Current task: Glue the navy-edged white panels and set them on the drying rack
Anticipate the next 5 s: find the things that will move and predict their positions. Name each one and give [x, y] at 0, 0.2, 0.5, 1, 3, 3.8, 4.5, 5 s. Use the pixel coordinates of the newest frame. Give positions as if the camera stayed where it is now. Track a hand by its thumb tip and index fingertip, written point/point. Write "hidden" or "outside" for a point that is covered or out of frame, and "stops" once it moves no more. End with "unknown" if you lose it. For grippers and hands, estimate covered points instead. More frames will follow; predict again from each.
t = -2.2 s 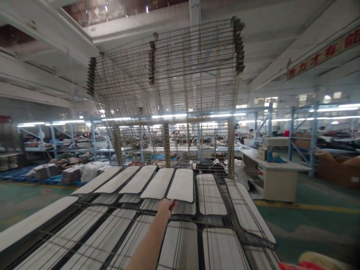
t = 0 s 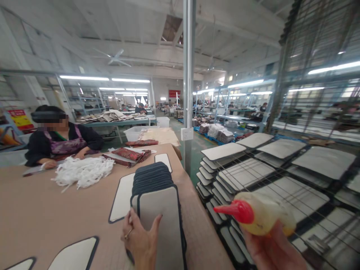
glue squeeze bottle with red nozzle: [262, 214] [261, 210] [255, 200] [248, 193] [252, 216] [247, 211] [249, 226] [252, 228]
navy-edged white panel: [161, 229] [159, 232] [157, 233] [157, 232] outside outside outside outside
left hand: [151, 213]/[129, 210] [150, 211]/[129, 206] [148, 214]/[128, 209] [153, 225]/[128, 226] outside/[136, 269] [132, 248]/[146, 250] [133, 229]/[147, 221] [128, 224]/[142, 212]
right hand: [276, 217]/[262, 205] [278, 210]/[265, 197] [272, 199]/[263, 188] [260, 190]/[252, 181] [265, 235]/[247, 195] [253, 221]/[242, 195] [256, 236]/[245, 205] [256, 239]/[251, 207]

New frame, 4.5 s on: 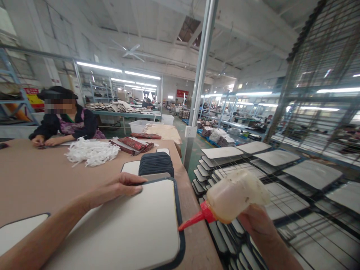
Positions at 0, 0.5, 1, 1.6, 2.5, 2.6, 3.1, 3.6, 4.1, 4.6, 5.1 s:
glue squeeze bottle with red nozzle: [232, 197] [234, 199] [241, 197] [238, 193] [231, 191] [231, 193] [228, 200] [235, 204] [243, 209] [244, 211] [241, 212]
navy-edged white panel: [118, 230] [119, 229] [141, 214] [150, 210] [147, 214] [147, 215] [146, 213] [153, 207] [161, 200] [160, 195] [156, 191]
left hand: [145, 189]/[154, 188] [142, 185]/[150, 182] [144, 183]/[148, 180] [149, 185]/[152, 182] [142, 188]/[144, 187] [142, 188]/[144, 186] [147, 180]/[144, 184] [157, 167]/[152, 172] [163, 160]/[160, 163] [162, 155]/[162, 158] [156, 152]/[155, 155]
right hand: [236, 202]/[232, 185] [235, 205]/[236, 186] [241, 204]/[252, 184] [238, 197]/[244, 184] [233, 195]/[237, 178] [229, 198]/[236, 177] [231, 204]/[232, 180] [239, 209]/[237, 187] [244, 214]/[243, 192] [243, 218]/[245, 204] [240, 219]/[238, 199]

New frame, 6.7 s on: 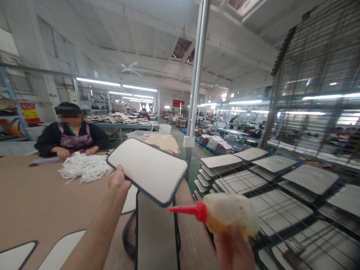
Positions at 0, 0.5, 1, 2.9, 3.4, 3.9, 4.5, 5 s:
glue squeeze bottle with red nozzle: [227, 214] [186, 215] [195, 215] [229, 188] [233, 189] [236, 195] [238, 199] [236, 204]
navy-edged white panel: hidden [153, 190] [158, 202] hidden [127, 228] [141, 220] [149, 222] [156, 221]
right hand: [231, 221]/[234, 207] [197, 218]/[188, 207] [206, 214]/[196, 209] [230, 194]/[227, 179] [234, 195]/[232, 178] [236, 199]/[243, 178] [239, 202]/[246, 185] [238, 207]/[240, 188]

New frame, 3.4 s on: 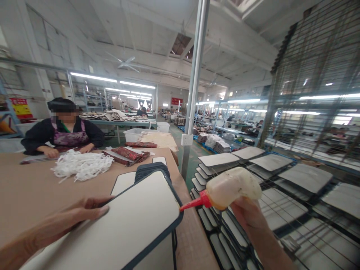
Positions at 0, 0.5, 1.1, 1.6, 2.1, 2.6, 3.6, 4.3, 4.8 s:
glue squeeze bottle with red nozzle: [231, 188] [233, 194] [235, 199] [234, 204] [232, 207] [231, 212] [222, 233] [227, 189] [222, 195]
navy-edged white panel: [121, 229] [136, 220] [144, 222] [151, 221] [152, 220] [152, 218] [148, 204] [150, 207] [148, 209]
left hand: [109, 209]/[119, 202] [119, 208]/[123, 203] [131, 210]/[132, 205] [146, 207]/[146, 203] [152, 199]/[152, 199] [154, 190]/[152, 193] [148, 176]/[146, 179] [149, 186]/[149, 187] [148, 185]/[148, 187]
right hand: [231, 195]/[229, 178] [233, 199]/[241, 177] [237, 203]/[244, 185] [235, 207]/[237, 187] [233, 212]/[234, 195] [233, 218]/[231, 202] [229, 233]/[222, 213] [230, 191]/[232, 180] [227, 200]/[227, 187]

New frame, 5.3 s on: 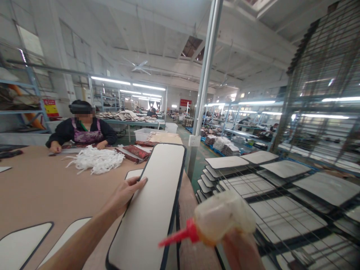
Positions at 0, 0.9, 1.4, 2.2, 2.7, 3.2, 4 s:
glue squeeze bottle with red nozzle: [220, 219] [202, 234] [213, 193] [216, 182] [207, 223] [284, 262] outside
navy-edged white panel: [154, 202] [159, 204] [162, 205] [165, 205] [168, 196] [212, 200] [301, 238]
left hand: [153, 180]/[150, 181] [157, 191]/[158, 184] [157, 192]/[158, 184] [157, 195]/[160, 186] [161, 188]/[163, 180] [203, 198]/[197, 190] [285, 217]/[292, 214]
right hand: [226, 217]/[218, 203] [210, 236]/[211, 207] [214, 202]/[217, 191] [213, 191]/[222, 181] [216, 228]/[220, 202] outside/[287, 245] outside

